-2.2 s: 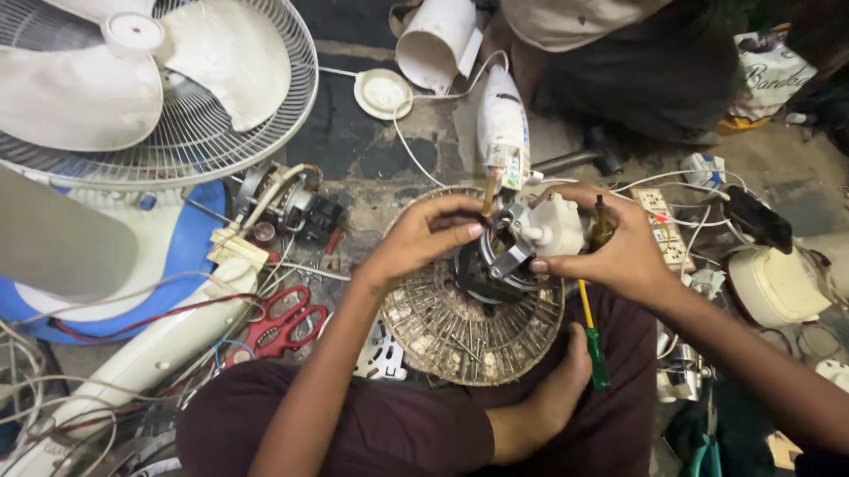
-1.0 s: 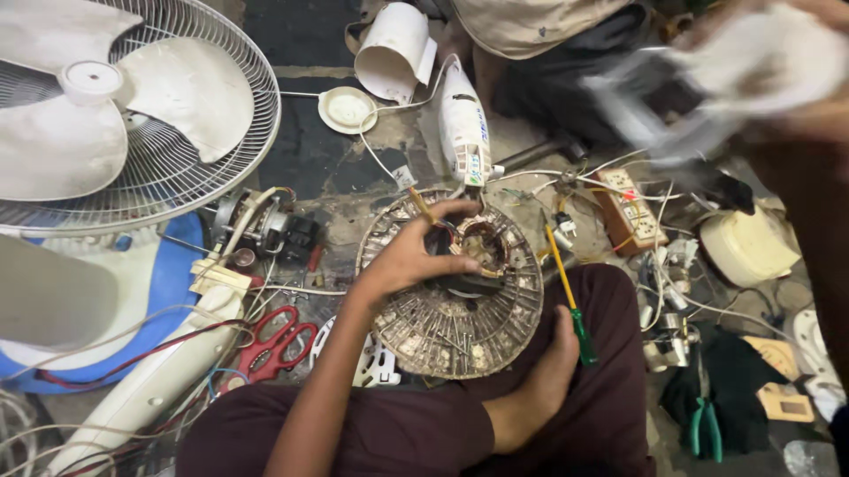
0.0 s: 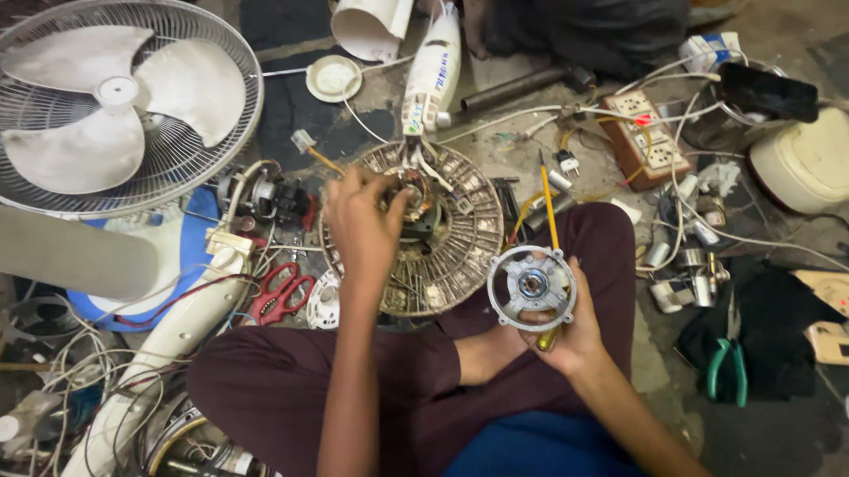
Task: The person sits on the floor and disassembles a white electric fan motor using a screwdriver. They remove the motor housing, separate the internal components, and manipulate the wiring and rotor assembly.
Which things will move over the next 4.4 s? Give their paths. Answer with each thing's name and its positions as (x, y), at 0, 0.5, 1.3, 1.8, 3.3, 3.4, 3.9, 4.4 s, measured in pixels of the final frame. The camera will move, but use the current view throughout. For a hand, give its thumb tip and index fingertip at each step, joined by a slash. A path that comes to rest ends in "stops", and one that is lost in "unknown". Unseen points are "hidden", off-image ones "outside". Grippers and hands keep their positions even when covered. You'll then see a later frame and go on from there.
metal motor end cover with white gearbox: (532, 286) (510, 294) (443, 222) (412, 165) (385, 149) (381, 157) (376, 159) (377, 173)
small translucent yellow screwdriver: (548, 339) (583, 263) (523, 229) (484, 176) (455, 133) (448, 138) (433, 141) (423, 160)
left hand: (409, 196)/(394, 184) (463, 295)/(469, 248) (437, 286)/(394, 204) (321, 146)/(342, 130) (357, 189)/(366, 182) (359, 188)/(368, 181) (336, 183)/(346, 171) (347, 182)/(355, 159)
right hand: (574, 262)/(540, 263) (560, 316)/(512, 257) (467, 239)/(477, 173) (433, 175)/(450, 116) (402, 146)/(415, 97) (397, 155)/(410, 104) (390, 159)/(394, 107) (385, 176)/(386, 122)

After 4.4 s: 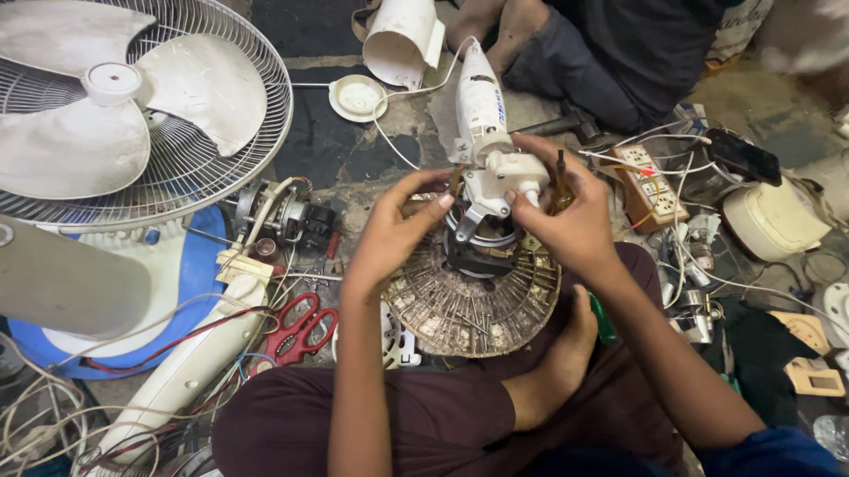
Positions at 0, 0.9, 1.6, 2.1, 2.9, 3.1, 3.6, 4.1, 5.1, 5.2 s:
metal motor end cover with white gearbox: (499, 193) (521, 198) (537, 188) (550, 187) (564, 169) (565, 172) (571, 179) (573, 180) (559, 173) (559, 170)
small translucent yellow screwdriver: (560, 183) (582, 209) (599, 203) (616, 206) (643, 116) (655, 133) (669, 169) (666, 175) (641, 134) (637, 124)
fan motor body with dirty round grille: (472, 265) (472, 265) (475, 263) (475, 257) stops
left hand: (449, 200)/(449, 177) (470, 190)/(459, 179) (510, 225)/(474, 152) (546, 257)/(505, 156) (552, 242)/(511, 164) (538, 229)/(515, 164) (523, 220)/(519, 161) (519, 217)/(519, 160) (537, 225)/(509, 166) (542, 220)/(513, 164)
right hand: (510, 197)/(518, 141) (539, 209)/(548, 148) (554, 203)/(563, 147) (572, 200)/(582, 151) (591, 161)/(594, 130) (591, 166)/(599, 133) (597, 181)/(611, 145) (598, 183)/(613, 146) (591, 164)/(583, 149) (591, 157)/(582, 147)

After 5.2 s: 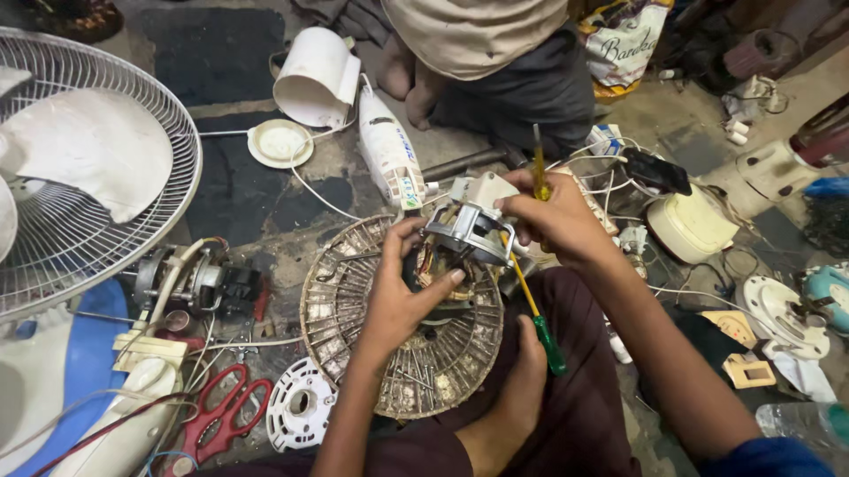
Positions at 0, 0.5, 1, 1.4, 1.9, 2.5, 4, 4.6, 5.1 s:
small translucent yellow screwdriver: (540, 170) (547, 172) (564, 177) (561, 204) (537, 193) (552, 206) (543, 171) (541, 159) (541, 175)
left hand: (463, 275)/(427, 218) (480, 243)/(435, 218) (478, 241)/(444, 215) (460, 233)/(442, 200) (450, 226)/(430, 191) (461, 239)/(433, 198) (445, 250)/(435, 197) (462, 238)/(433, 197) (450, 234)/(425, 192)
right hand: (503, 204)/(494, 193) (513, 193)/(500, 187) (518, 199)/(509, 179) (519, 222)/(526, 174) (501, 217)/(507, 171) (504, 222)/(510, 175) (505, 205)/(484, 177) (506, 190)/(485, 171) (499, 205)/(489, 168)

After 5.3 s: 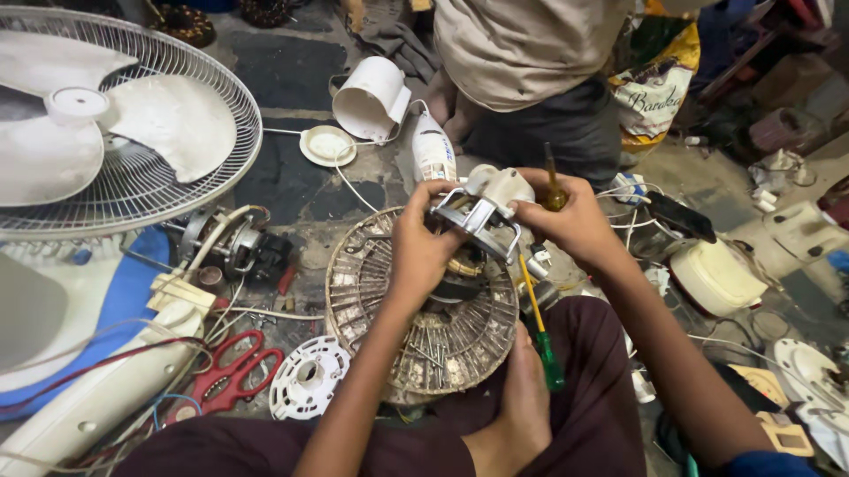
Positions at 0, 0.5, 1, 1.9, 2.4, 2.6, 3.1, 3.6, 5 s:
small translucent yellow screwdriver: (553, 183) (523, 173) (525, 190) (556, 204) (559, 216) (556, 213) (544, 222) (535, 223) (538, 158)
left hand: (474, 225)/(457, 192) (467, 239)/(451, 195) (470, 237)/(447, 195) (480, 239)/(463, 191) (480, 237)/(465, 198) (481, 237)/(462, 194) (472, 236)/(456, 195) (466, 234)/(449, 201) (490, 233)/(451, 197)
right hand: (515, 209)/(510, 179) (498, 198)/(487, 182) (493, 209)/(493, 177) (517, 218)/(516, 176) (519, 223)/(516, 182) (518, 219)/(518, 175) (507, 220)/(511, 176) (502, 220)/(504, 175) (522, 176)/(510, 176)

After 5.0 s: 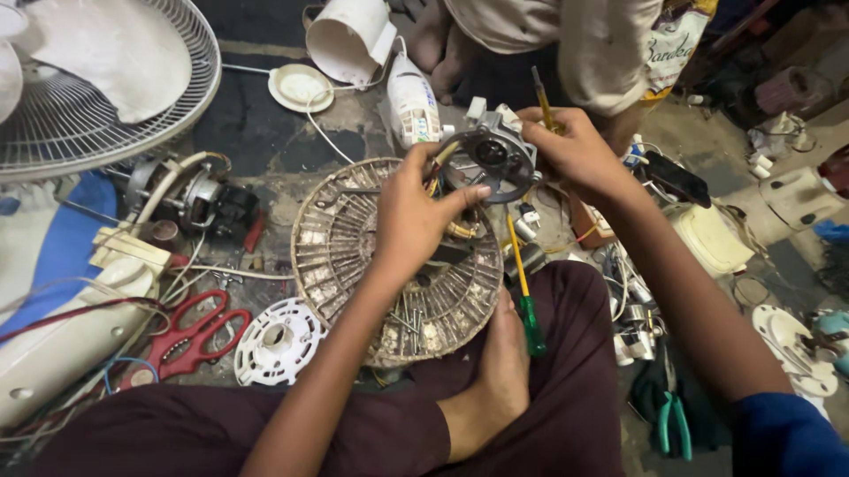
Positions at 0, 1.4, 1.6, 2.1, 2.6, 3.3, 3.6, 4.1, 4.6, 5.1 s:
metal motor end cover with white gearbox: (488, 156) (493, 166) (489, 171) (473, 180) (444, 188) (444, 189) (434, 187) (442, 199) (445, 200) (466, 196)
small translucent yellow screwdriver: (544, 106) (563, 173) (561, 182) (535, 202) (496, 210) (516, 202) (502, 198) (496, 226) (523, 452) (523, 452)
left hand: (483, 192)/(441, 149) (479, 224)/(455, 139) (480, 248)/(456, 140) (460, 244)/(434, 146) (429, 253)/(411, 161) (421, 257)/(404, 164) (399, 240)/(387, 175) (404, 247)/(388, 184) (407, 253)/(393, 189) (362, 271)/(354, 264)
right hand: (523, 126)/(509, 127) (521, 166)/(533, 117) (517, 175)/(527, 124) (498, 194)/(508, 137) (463, 195)/(469, 144) (481, 215)/(490, 150) (471, 219)/(478, 149) (455, 250)/(458, 197) (531, 464)/(514, 440) (427, 314)/(421, 297)

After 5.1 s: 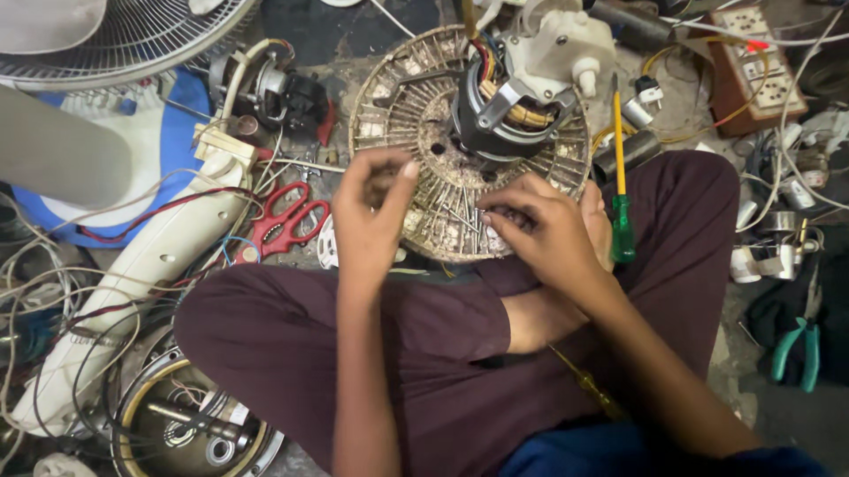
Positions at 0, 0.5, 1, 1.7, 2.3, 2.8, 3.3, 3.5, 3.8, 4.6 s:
long silver screw: (478, 235) (487, 230) (514, 231) (573, 362) (584, 381) (606, 141) (583, 127) (589, 124) (592, 119) (598, 127)
left hand: (412, 172)/(406, 163) (366, 191)/(370, 195) (474, 244)/(456, 218) (570, 367)/(569, 355) (609, 399)/(589, 343) (450, 159)/(413, 132) (347, 181)/(341, 177) (341, 183)/(339, 181) (336, 187)/(334, 187) (325, 192)/(322, 191)
right hand: (485, 222)/(480, 203) (498, 214)/(494, 207) (529, 217)/(527, 207) (589, 375)/(584, 365) (618, 405)/(617, 388) (627, 152)/(630, 133) (607, 122)/(615, 107) (610, 119)/(618, 106) (599, 109)/(608, 95) (605, 115)/(610, 104)

